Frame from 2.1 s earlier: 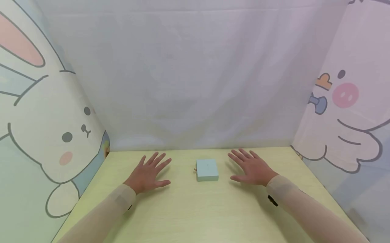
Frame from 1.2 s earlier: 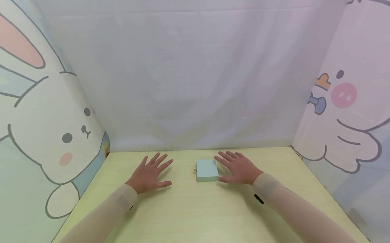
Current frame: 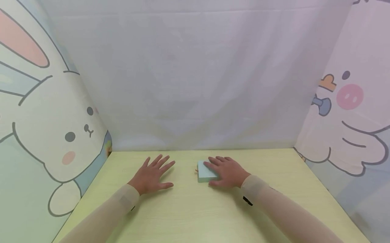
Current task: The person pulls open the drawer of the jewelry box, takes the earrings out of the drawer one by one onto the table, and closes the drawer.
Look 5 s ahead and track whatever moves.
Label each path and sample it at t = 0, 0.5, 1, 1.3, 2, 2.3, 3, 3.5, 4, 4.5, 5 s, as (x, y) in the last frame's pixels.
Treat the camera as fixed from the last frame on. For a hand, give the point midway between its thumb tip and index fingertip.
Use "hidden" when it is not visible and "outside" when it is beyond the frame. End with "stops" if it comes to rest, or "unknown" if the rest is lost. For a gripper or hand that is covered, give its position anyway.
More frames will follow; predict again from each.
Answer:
left hand: (172, 175) (174, 175) (178, 174) (179, 174) (189, 176) (193, 176) (195, 174) (194, 175) stops

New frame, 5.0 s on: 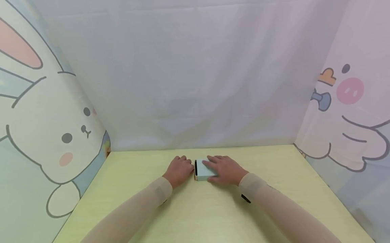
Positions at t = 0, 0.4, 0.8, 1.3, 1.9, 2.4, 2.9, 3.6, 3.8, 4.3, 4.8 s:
left hand: (190, 173) (190, 174) (189, 174) (187, 173) (185, 174) (184, 174) (183, 174) (179, 174) (179, 174) stops

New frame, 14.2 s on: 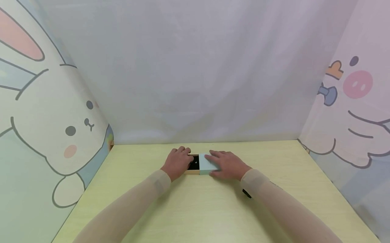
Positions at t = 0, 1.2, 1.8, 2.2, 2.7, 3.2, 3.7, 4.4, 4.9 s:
left hand: (189, 165) (189, 164) (188, 164) (188, 164) (187, 164) (186, 165) (190, 169) (189, 172) (191, 174)

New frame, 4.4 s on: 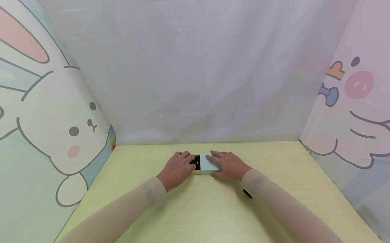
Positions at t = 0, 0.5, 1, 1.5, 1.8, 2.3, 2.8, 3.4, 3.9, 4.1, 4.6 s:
left hand: (191, 173) (193, 175) (192, 179) (190, 184) (189, 184) (188, 185) (188, 185) (189, 178) (188, 175) stops

